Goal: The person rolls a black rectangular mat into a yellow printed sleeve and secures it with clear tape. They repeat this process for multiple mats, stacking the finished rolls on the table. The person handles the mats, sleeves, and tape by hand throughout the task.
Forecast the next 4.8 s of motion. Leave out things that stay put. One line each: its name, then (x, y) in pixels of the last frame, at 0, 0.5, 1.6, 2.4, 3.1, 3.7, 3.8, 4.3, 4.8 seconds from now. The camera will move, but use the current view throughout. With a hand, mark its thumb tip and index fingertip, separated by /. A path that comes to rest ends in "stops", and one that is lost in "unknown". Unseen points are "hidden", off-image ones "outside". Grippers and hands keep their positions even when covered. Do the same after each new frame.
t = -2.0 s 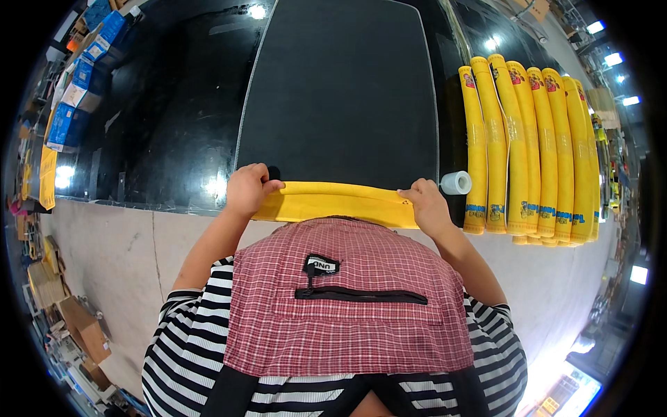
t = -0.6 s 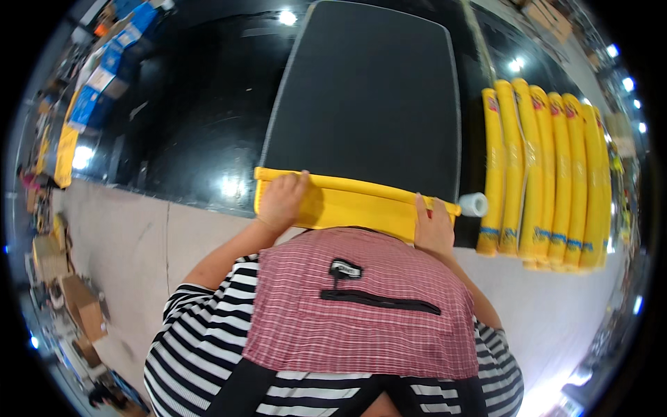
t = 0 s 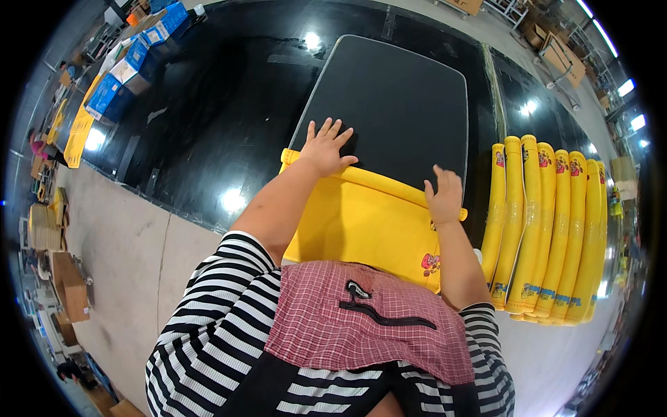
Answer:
yellow printed mat with black backing: (384, 141) (391, 142) (370, 189) (385, 149) (368, 219) (358, 228) stops
left hand: (356, 159)/(350, 130) (343, 146)/(346, 138) (342, 235)/(354, 210) (382, 179)/(387, 148) (333, 236)/(335, 212) (270, 226)/(259, 209) (270, 233)/(257, 214) (268, 225)/(255, 212) (276, 238)/(267, 217)
right hand: (427, 187)/(432, 170) (404, 188)/(422, 166) (398, 254)/(408, 223) (412, 174)/(419, 158) (389, 257)/(398, 234) (435, 275)/(449, 263) stops

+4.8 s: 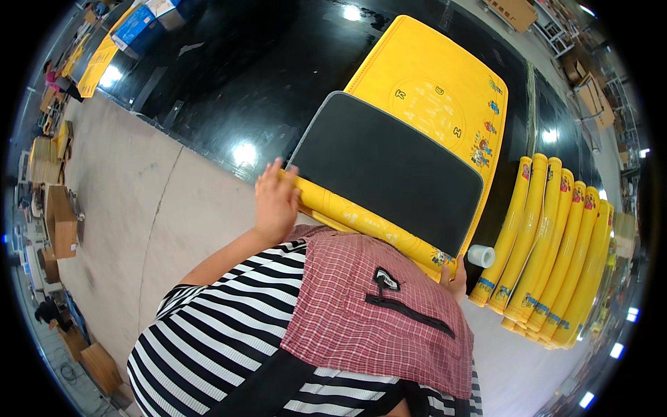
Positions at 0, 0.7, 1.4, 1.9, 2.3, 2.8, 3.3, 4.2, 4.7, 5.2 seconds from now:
yellow printed mat with black backing: (380, 200) (399, 166) (410, 158) (398, 211) (400, 211) (398, 209) (398, 206) (384, 209) (397, 190) (412, 158)
roll of clear tape: (480, 255) (480, 255) (480, 255) (480, 255) (476, 252) (483, 234) (406, 207) (384, 226) (419, 178) (416, 162)
left hand: (300, 193)/(296, 169) (398, 177)/(406, 153) (390, 169)/(400, 145) (374, 215)/(397, 195) (377, 214)/(401, 196) (382, 223)/(400, 192) (397, 207)/(406, 188) (375, 184)/(376, 175) (376, 194)/(395, 170) (394, 166)/(405, 144)
right hand: (447, 267)/(461, 257) (431, 187)/(438, 169) (416, 182)/(433, 162) (410, 229)/(425, 211) (483, 255)/(491, 256) (484, 233)/(499, 222) (405, 199)/(419, 174) (386, 222)/(412, 183) (417, 172)/(412, 167) (415, 162)/(416, 150)

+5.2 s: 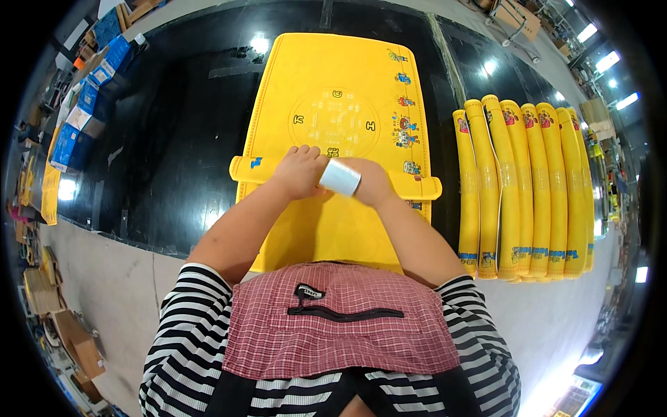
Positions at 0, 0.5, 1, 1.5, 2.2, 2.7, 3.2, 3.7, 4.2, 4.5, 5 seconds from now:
yellow printed mat with black backing: (336, 175) (335, 164) (335, 181) (340, 135) (337, 209) (344, 154) (344, 137) (415, 141) (555, 181) (533, 176) (533, 176)
roll of clear tape: (340, 178) (343, 173) (345, 202) (353, 131) (347, 244) (358, 128) (344, 217) (409, 242) (542, 287) (532, 255) (501, 240)
left hand: (322, 190)/(323, 164) (317, 181)/(326, 157) (319, 175)/(322, 158) (325, 151)/(332, 123) (322, 214)/(325, 190) (328, 185)/(333, 150) (332, 150)/(329, 125) (413, 156)/(402, 151) (541, 200)/(536, 200) (467, 238)/(468, 226) (258, 237)/(247, 219)
right hand: (339, 178)/(336, 166) (340, 173)/(337, 163) (342, 193)/(339, 177) (350, 130)/(345, 124) (343, 236)/(339, 212) (353, 131)/(350, 122) (336, 222)/(330, 208) (380, 238)/(384, 213) (538, 272)/(547, 268) (526, 249)/(534, 246) (493, 233)/(495, 214)

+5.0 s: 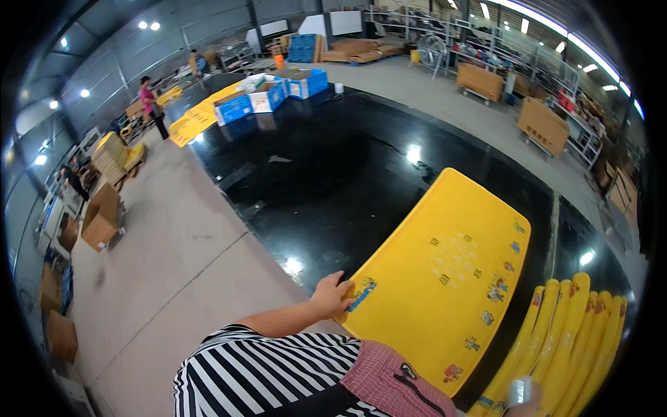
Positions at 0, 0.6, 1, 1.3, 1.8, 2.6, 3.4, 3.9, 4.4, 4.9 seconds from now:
roll of clear tape: (521, 392) (484, 378) (485, 378) (486, 384) stops
yellow printed mat with black backing: (455, 259) (455, 255) (454, 256) (466, 264) (455, 260) (454, 259) (457, 260) (533, 192) (481, 231) (458, 276)
left hand: (352, 301)/(354, 284) (358, 300)/(365, 286) (356, 299)/(355, 283) (364, 309)/(368, 296) (344, 308)/(350, 296) (367, 285)/(372, 281) (363, 298)/(369, 300) (402, 137)/(424, 129) (451, 11)/(476, 7) (429, 222)/(426, 204)
right hand: (517, 389)/(526, 376) (491, 376)/(491, 369) (494, 374)/(497, 366) (456, 370)/(460, 368) (446, 375)/(469, 364) (456, 380)/(473, 369) (468, 369)/(469, 361) (594, 301)/(591, 282) unknown

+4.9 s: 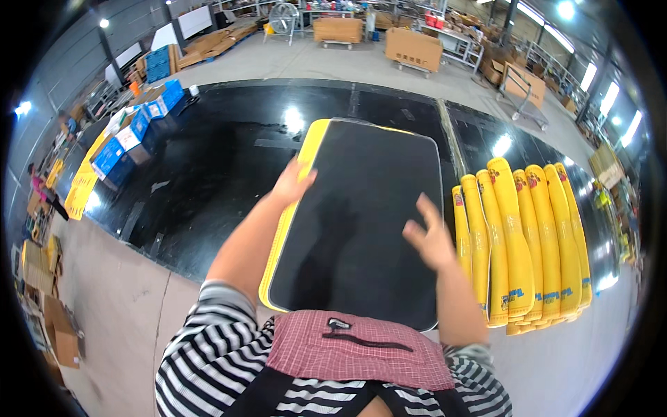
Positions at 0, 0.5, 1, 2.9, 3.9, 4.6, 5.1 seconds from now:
yellow printed mat with black backing: (362, 214) (362, 213) (366, 211) (343, 215) (349, 216) stops
left hand: (312, 176)/(303, 161) (291, 269)/(279, 261) (296, 237)/(291, 234) (321, 263)/(320, 251) (333, 298)/(337, 280) (333, 305)/(335, 296) (335, 299)/(336, 295)
right hand: (409, 226)/(424, 198) (426, 312)/(433, 302) (432, 302)/(448, 295) (419, 277)/(420, 259) (386, 298)/(383, 285) (374, 308)/(373, 300) (377, 303)/(373, 295)

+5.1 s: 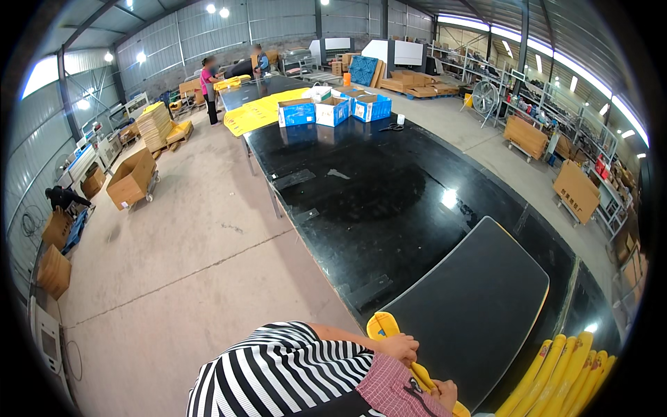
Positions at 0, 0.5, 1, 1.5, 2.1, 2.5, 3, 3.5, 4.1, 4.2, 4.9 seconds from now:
left hand: (408, 365)/(411, 362) (408, 365)/(411, 362) (408, 365)/(412, 362) (406, 369)/(411, 365) (407, 370)/(410, 367) (413, 364)/(414, 363) (417, 360)/(417, 357) (406, 366)/(415, 361) (411, 358)/(416, 351) (413, 355)/(415, 346) (405, 350)/(403, 343)
right hand: (430, 389)/(433, 381) (434, 387)/(433, 382) (435, 388)/(433, 382) (426, 392)/(429, 383) (423, 390)/(428, 384) (432, 388)/(431, 383) (434, 386)/(436, 381) (434, 389)/(438, 389) (441, 393)/(447, 389) (444, 394)/(450, 394) (442, 404)/(446, 399)

